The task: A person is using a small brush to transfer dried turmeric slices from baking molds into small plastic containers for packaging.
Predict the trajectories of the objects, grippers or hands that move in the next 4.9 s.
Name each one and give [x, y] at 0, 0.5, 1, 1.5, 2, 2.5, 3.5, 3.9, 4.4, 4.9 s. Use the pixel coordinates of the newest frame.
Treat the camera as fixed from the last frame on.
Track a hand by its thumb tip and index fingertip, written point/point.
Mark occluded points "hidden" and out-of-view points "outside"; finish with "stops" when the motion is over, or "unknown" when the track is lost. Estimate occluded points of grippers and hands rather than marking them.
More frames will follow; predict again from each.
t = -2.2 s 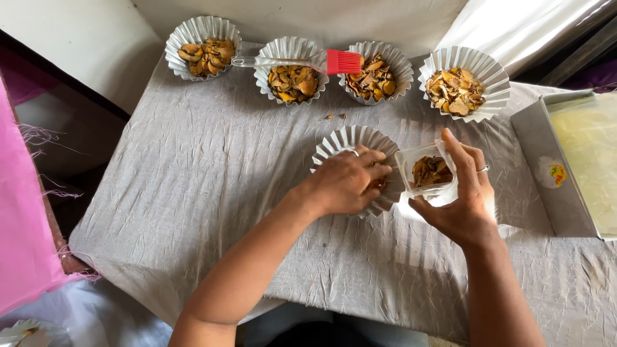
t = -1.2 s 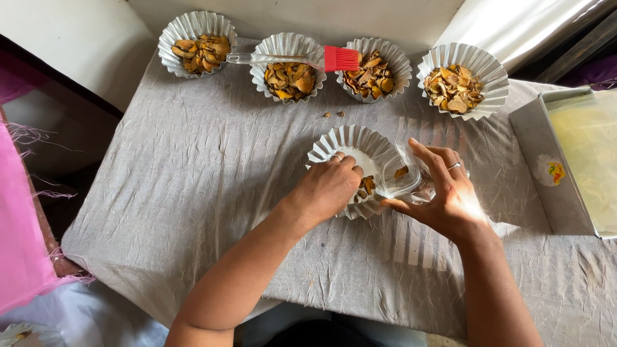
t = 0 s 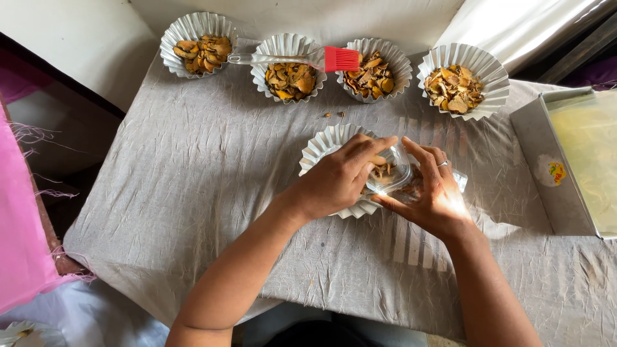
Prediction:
clear plastic zip bag: [403, 175] [438, 165] [408, 182] [406, 180] [404, 182] [400, 183] [398, 177] [400, 177] [395, 180] [394, 179]
handful of dried turmeric slices: hidden [365, 181] [338, 180] [349, 179] [360, 175] [376, 170] hidden hidden hidden hidden
handful of dried turmeric slices: hidden hidden hidden hidden hidden hidden [340, 181] [342, 173] [357, 173] [380, 172]
left hand: [370, 168]/[395, 144] [369, 175]/[374, 169] [327, 185]/[337, 170] [350, 198]/[354, 167] [338, 183]/[355, 170] [378, 174]/[382, 161] [340, 196]/[342, 168] [334, 189]/[342, 176] [323, 172]/[339, 171] [373, 171]/[384, 165]
right hand: [376, 199]/[404, 141] [410, 197]/[460, 133] [392, 210]/[416, 146] [391, 208]/[408, 147] [389, 208]/[406, 148] [383, 210]/[400, 147] [385, 208]/[407, 144] [385, 206]/[405, 143] [382, 209]/[400, 145] [377, 208]/[395, 145]

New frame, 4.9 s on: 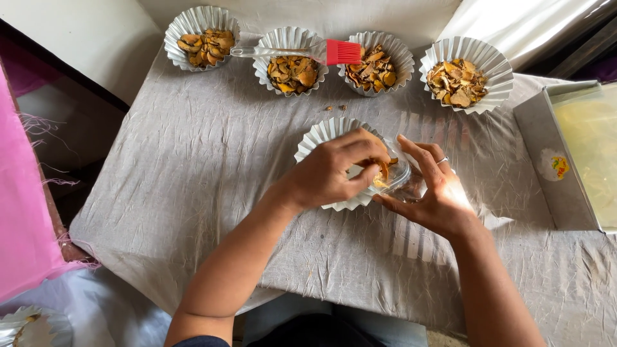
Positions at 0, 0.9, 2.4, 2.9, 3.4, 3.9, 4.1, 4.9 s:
clear plastic zip bag: [397, 175] [398, 172] [397, 174] [395, 172] [397, 175] [394, 175] [393, 174] [412, 168]
left hand: [376, 167]/[387, 161] [353, 236]/[360, 242] [342, 175]/[353, 172] [340, 169]/[345, 171] [377, 162]/[385, 159] [333, 177]/[343, 169] [337, 170]/[345, 168] [397, 195]/[397, 151]
right hand: [379, 204]/[398, 142] [384, 199]/[409, 138] [382, 200]/[408, 136] [383, 200]/[407, 136] [380, 202]/[404, 138] [383, 201]/[407, 138] [383, 202]/[406, 138] [389, 190]/[437, 129]

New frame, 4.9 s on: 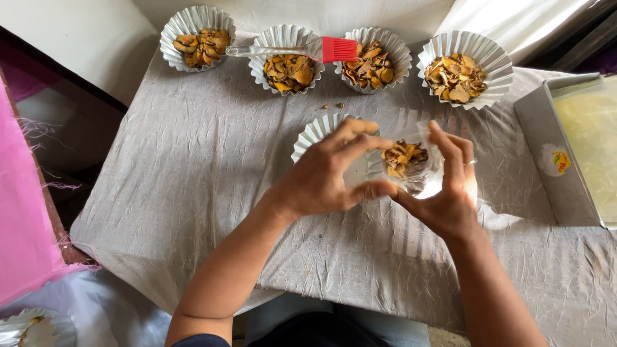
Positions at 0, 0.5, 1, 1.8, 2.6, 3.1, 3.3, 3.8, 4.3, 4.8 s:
clear plastic zip bag: [409, 162] [410, 156] [408, 166] [401, 186] [401, 207] [393, 190] [385, 195] [386, 198] [390, 196] [338, 287]
left hand: [393, 190]/[393, 145] [403, 177]/[416, 138] [410, 184]/[407, 161] [384, 190]/[384, 189] [389, 180]/[386, 182] [398, 167]/[389, 162] [395, 161]/[389, 164] [393, 161]/[384, 173] [396, 166]/[395, 169] [352, 250]/[343, 255]
right hand: [386, 185]/[433, 123] [451, 149]/[434, 128] [461, 152]/[444, 144] [403, 179]/[404, 152] [397, 175]/[398, 180] [421, 154]/[413, 157] [403, 160]/[398, 156] [417, 157]/[401, 161] [429, 161]/[414, 164] [453, 221]/[398, 205]

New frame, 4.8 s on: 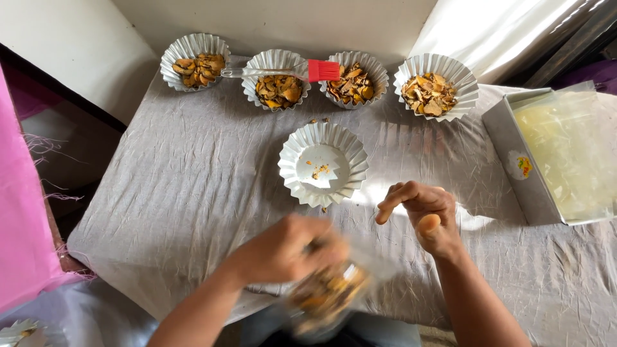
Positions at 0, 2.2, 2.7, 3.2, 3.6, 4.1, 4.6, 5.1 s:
fluted metal baking mold: [323, 165] [323, 165] [323, 165] [323, 165] [323, 165] [356, 181] [415, 167] [436, 169]
fluted metal baking mold: [196, 63] [196, 63] [196, 63] [196, 63] [196, 63] [165, 136] [333, 167] [346, 162]
right hand: [430, 224]/[383, 213] [359, 196]/[358, 200] [361, 195]/[359, 198] [363, 198]/[360, 197] [357, 202]/[357, 186] [390, 194]/[395, 198] [436, 176]/[453, 147] [477, 174]/[486, 158]

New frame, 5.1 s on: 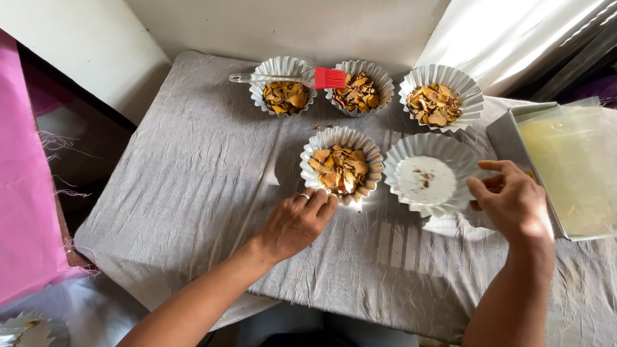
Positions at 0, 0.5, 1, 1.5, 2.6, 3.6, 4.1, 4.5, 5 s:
red silicone brush with clear handle: [289, 78] [289, 78] [300, 76] [307, 80] [331, 153] [330, 151] [290, 137] [306, 144] [330, 164]
left hand: [324, 201]/[329, 198] [293, 127]/[307, 115] [278, 77]/[280, 76] [286, 105]/[287, 96] [341, 165]/[342, 156] [353, 156]/[353, 143] [324, 138]/[326, 124] [339, 147]/[342, 134] [362, 162]/[365, 145]
right hand: [472, 182]/[482, 166] [449, 174]/[461, 162] [434, 186]/[428, 176] [410, 180]/[403, 176] [366, 173]/[372, 166] [372, 155]/[371, 149] [419, 153]/[418, 145] [376, 169]/[380, 169] [383, 146]/[384, 151]

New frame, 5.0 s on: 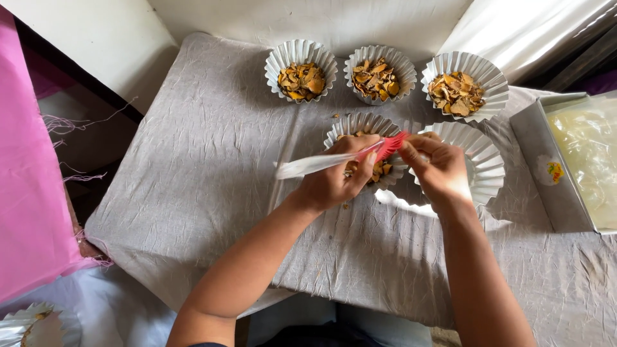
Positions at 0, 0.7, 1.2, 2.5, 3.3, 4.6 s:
red silicone brush with clear handle: [341, 158] [328, 138] [320, 127] [308, 131] [304, 124] [310, 121]
left hand: [377, 156]/[380, 139] [359, 142]/[363, 128] [352, 135]/[355, 124] [345, 128]/[345, 117] [344, 134]/[345, 125] [343, 129]/[342, 120]
right hand: [399, 140]/[398, 146] [379, 167]/[385, 169] [430, 151]/[443, 156] [381, 156]/[382, 148] [426, 145]/[433, 148] [373, 165]/[381, 158]

